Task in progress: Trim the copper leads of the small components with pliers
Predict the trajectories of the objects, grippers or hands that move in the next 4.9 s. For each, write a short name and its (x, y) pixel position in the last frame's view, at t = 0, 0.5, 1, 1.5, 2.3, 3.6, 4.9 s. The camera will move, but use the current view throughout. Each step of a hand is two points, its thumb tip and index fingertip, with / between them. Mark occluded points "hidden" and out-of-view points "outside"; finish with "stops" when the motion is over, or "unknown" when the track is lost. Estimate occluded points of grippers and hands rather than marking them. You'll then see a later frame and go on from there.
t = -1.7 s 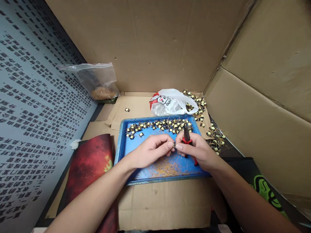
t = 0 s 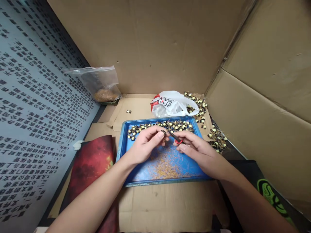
red-handled pliers: (179, 141) (179, 142) (179, 149) (179, 151) (178, 152) (192, 140) (189, 144)
small yellow and black component: (165, 133) (165, 133) (166, 136) (165, 136) (164, 137) (165, 139) (172, 143)
left hand: (165, 133)/(168, 137) (167, 135)/(165, 142) (167, 138)/(169, 142) (166, 138)/(168, 144) (166, 139)/(168, 145) (164, 139)/(174, 136) (172, 144)/(169, 154)
right hand: (179, 145)/(172, 138) (176, 144)/(168, 134) (178, 142)/(172, 151) (178, 142)/(170, 152) (179, 143)/(171, 152) (182, 141)/(180, 128) (174, 147)/(171, 143)

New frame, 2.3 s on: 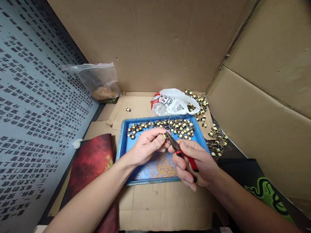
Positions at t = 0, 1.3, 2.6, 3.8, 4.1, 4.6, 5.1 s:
red-handled pliers: (180, 151) (193, 139) (190, 143) (193, 140) (194, 142) (195, 139) (190, 141)
small yellow and black component: (165, 136) (166, 138) (174, 142) (173, 140) (172, 139) (171, 141) (173, 142)
left hand: (167, 138)/(169, 143) (165, 138)/(175, 134) (173, 143)/(170, 153) (174, 145)/(174, 140) (173, 144)/(174, 139) (172, 145)/(171, 142) (171, 143)/(173, 145)
right hand: (180, 142)/(172, 151) (183, 139)/(181, 127) (175, 146)/(172, 141) (177, 143)/(175, 136) (178, 142)/(178, 142) (183, 138)/(179, 135) (175, 143)/(175, 143)

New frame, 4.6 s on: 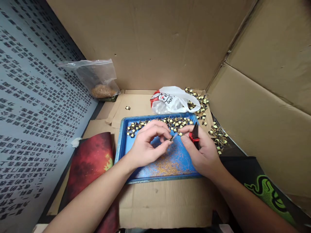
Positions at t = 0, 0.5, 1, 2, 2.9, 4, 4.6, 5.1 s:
red-handled pliers: (195, 137) (189, 139) (190, 137) (195, 136) (192, 143) (192, 139) (193, 139) (193, 137)
right hand: (182, 136)/(179, 133) (175, 142)/(175, 141) (176, 138)/(177, 141) (180, 138)/(180, 136) (179, 140)/(175, 138) (178, 139)/(178, 142) (179, 140)/(182, 145) (181, 136)/(183, 142)

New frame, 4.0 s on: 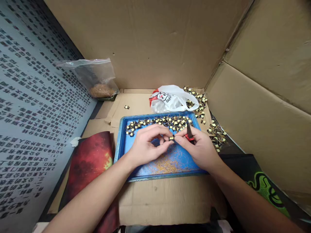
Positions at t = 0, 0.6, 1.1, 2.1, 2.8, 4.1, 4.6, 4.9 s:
right hand: (176, 137)/(176, 141) (177, 138)/(180, 144) (179, 135)/(181, 140) (178, 134)/(176, 136) (178, 134)/(179, 138) (182, 134)/(180, 135) (180, 131)/(175, 133) (176, 137)/(178, 141)

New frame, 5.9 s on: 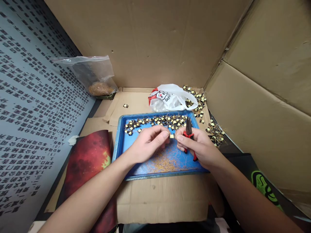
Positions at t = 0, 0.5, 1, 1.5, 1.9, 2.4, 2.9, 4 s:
red-handled pliers: (189, 135) (187, 136) (188, 143) (182, 147) (181, 148) (184, 146) (186, 144) (184, 138)
left hand: (171, 134)/(171, 140) (172, 137)/(168, 148) (173, 136)/(163, 147) (172, 139)/(161, 148) (171, 135)/(160, 146) (171, 135)/(163, 147) (173, 139)/(161, 149) (174, 139)/(165, 150)
right hand: (176, 136)/(178, 141) (174, 138)/(177, 144) (177, 139)/(176, 141) (182, 142)/(175, 144) (181, 145)/(174, 146) (179, 142)/(174, 145) (179, 141)/(175, 143) (171, 143)/(175, 146)

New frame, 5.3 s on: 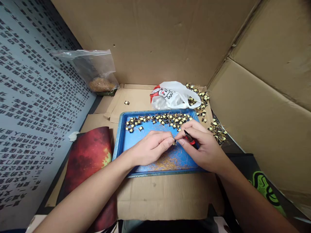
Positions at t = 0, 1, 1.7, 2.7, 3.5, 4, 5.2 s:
red-handled pliers: (192, 141) (189, 149) (192, 148) (191, 138) (190, 136) (192, 133) (194, 132)
small yellow and black component: (174, 142) (171, 140) (173, 137) (174, 141) (171, 138) (170, 134) (172, 133)
left hand: (176, 140)/(164, 149) (172, 135)/(163, 146) (175, 137)/(169, 148) (175, 140)/(165, 148) (172, 137)/(163, 146) (173, 133)/(166, 146) (174, 132)/(172, 144)

